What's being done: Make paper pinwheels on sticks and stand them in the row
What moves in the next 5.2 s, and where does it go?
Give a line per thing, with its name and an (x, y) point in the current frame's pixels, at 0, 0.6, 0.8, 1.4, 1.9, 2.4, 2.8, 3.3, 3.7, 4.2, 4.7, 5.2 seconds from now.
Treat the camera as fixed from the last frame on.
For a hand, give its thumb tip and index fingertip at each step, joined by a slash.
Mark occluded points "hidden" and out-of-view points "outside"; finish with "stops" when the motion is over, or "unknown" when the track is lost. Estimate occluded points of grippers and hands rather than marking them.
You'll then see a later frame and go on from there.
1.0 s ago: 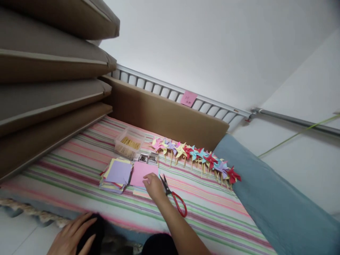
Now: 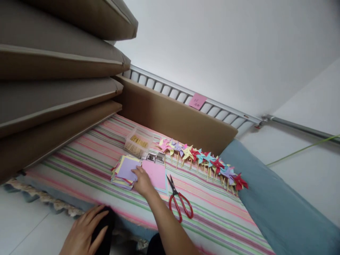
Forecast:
lavender paper square: (129, 169) (129, 170) (128, 168) (131, 167) (133, 184) (127, 195) (127, 205) (127, 216) (129, 218) (134, 228) (136, 232) (137, 233)
red-handled scissors: (177, 197) (177, 197) (177, 197) (177, 197) (177, 197) (177, 197) (182, 205) outside outside outside outside outside
left hand: (105, 228)/(108, 212) (106, 228)/(109, 212) (106, 227)/(109, 212) (110, 225)/(112, 208) (134, 183)/(138, 179) (128, 195)/(128, 188) (134, 206)/(132, 199) (132, 221)/(131, 210) (134, 222)/(133, 213) (141, 232)/(140, 219) (140, 233)/(140, 224) (143, 237)/(141, 224)
right hand: (135, 182)/(132, 170) (137, 174)/(133, 174) (137, 171)/(135, 171) (142, 167)/(140, 167) (143, 196)/(138, 193) (177, 205)/(178, 197) (182, 209)/(182, 199) outside outside outside outside outside

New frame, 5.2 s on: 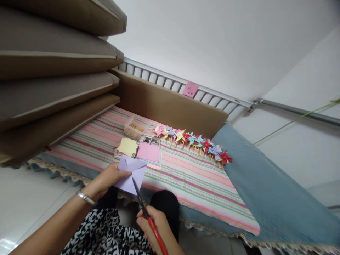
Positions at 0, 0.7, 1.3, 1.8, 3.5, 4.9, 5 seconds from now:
lavender paper square: (131, 174) (127, 170) (140, 188) (134, 179) (130, 177) (141, 190) (140, 187)
red-handled scissors: (148, 217) (162, 216) (160, 184) (156, 193) (152, 219) (159, 183) (160, 183)
left hand: (134, 173)/(134, 171) (130, 169)/(130, 167) (139, 178)/(142, 180) (138, 176)/(139, 171) (133, 175)/(133, 169) (138, 183)/(141, 185) (138, 180)/(142, 180)
right hand: (135, 217)/(137, 221) (155, 224)/(151, 207) (151, 183)/(152, 172) (146, 191)/(148, 180) (140, 223)/(141, 222) (149, 185)/(152, 171) (151, 183)/(154, 170)

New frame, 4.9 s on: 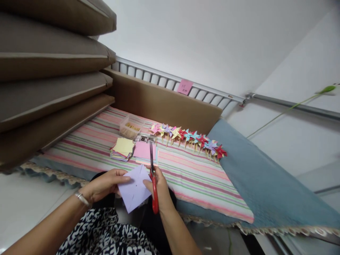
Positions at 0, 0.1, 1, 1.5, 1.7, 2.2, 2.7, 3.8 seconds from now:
lavender paper square: (135, 187) (135, 184) (123, 172) (124, 174) (125, 174) (125, 174) (124, 170) (135, 155)
red-handled scissors: (154, 178) (154, 179) (150, 212) (149, 213) (149, 213) (149, 213) (158, 215) (149, 156)
left hand: (133, 179)/(136, 182) (132, 177)/(137, 177) (125, 170)/(126, 168) (126, 172)/(127, 169) (127, 173)/(128, 170) (128, 173)/(129, 171) (126, 168)/(127, 165) (138, 156)/(138, 154)
right hand: (144, 182)/(146, 168) (146, 180)/(149, 167) (141, 216)/(139, 213) (139, 217)/(138, 216) (140, 216)/(138, 215) (138, 216)/(138, 218) (160, 227)/(148, 215) (143, 156)/(145, 148)

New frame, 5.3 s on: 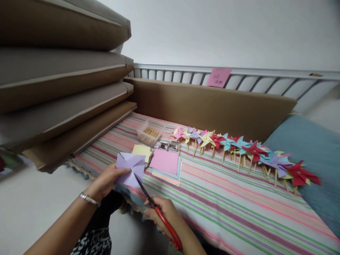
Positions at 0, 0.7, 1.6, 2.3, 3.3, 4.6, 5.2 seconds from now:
lavender paper square: (131, 169) (133, 170) (157, 198) (138, 176) (137, 178) (135, 173) (138, 176)
red-handled scissors: (156, 208) (158, 209) (178, 196) (166, 208) (162, 216) (186, 181) (186, 179)
left hand: (134, 171)/(134, 167) (136, 171)/(136, 167) (156, 191)/(159, 192) (139, 177)/(140, 174) (140, 178)/(139, 175) (138, 174)/(138, 170) (140, 177)/(141, 173)
right hand: (145, 210)/(143, 206) (149, 214)/(146, 210) (167, 198)/(167, 185) (154, 207)/(153, 196) (151, 218)/(149, 214) (191, 188)/(187, 175) (189, 183)/(187, 173)

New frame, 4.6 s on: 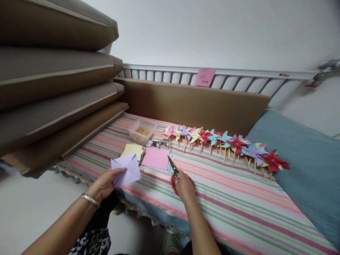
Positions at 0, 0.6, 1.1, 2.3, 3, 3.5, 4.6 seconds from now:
lavender paper square: (126, 170) (128, 173) (144, 179) (156, 177) (146, 176) (144, 170) (147, 174)
left hand: (128, 171)/(129, 167) (130, 173)/(131, 170) (147, 178)/(148, 174) (143, 175)/(144, 178) (147, 173)/(147, 171) (146, 171)/(144, 169) (151, 174)/(150, 173)
right hand: (181, 182)/(178, 170) (179, 178)/(178, 168) (161, 171)/(158, 170) (162, 171)/(161, 169) (158, 176)/(155, 171) (148, 185)/(141, 180) (150, 178)/(149, 181)

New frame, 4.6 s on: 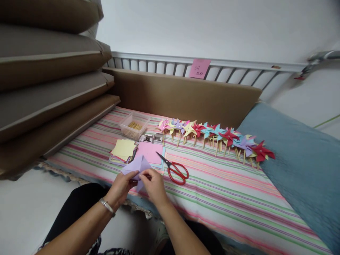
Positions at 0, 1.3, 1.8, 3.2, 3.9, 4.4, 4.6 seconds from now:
lavender paper square: (137, 170) (141, 178) (142, 178) (137, 175) (137, 178) (141, 186) (143, 190)
left hand: (141, 171)/(140, 169) (141, 179)/(142, 174) (145, 178)/(145, 178) (139, 181)/(140, 180) (138, 185)/(139, 184) (137, 190)/(140, 189) (139, 193)/(143, 193)
right hand: (141, 175)/(139, 177) (143, 178)/(145, 164) (144, 176)/(146, 166) (141, 181)/(138, 183) (141, 183)/(140, 184) (141, 186)/(142, 173) (141, 191)/(138, 179)

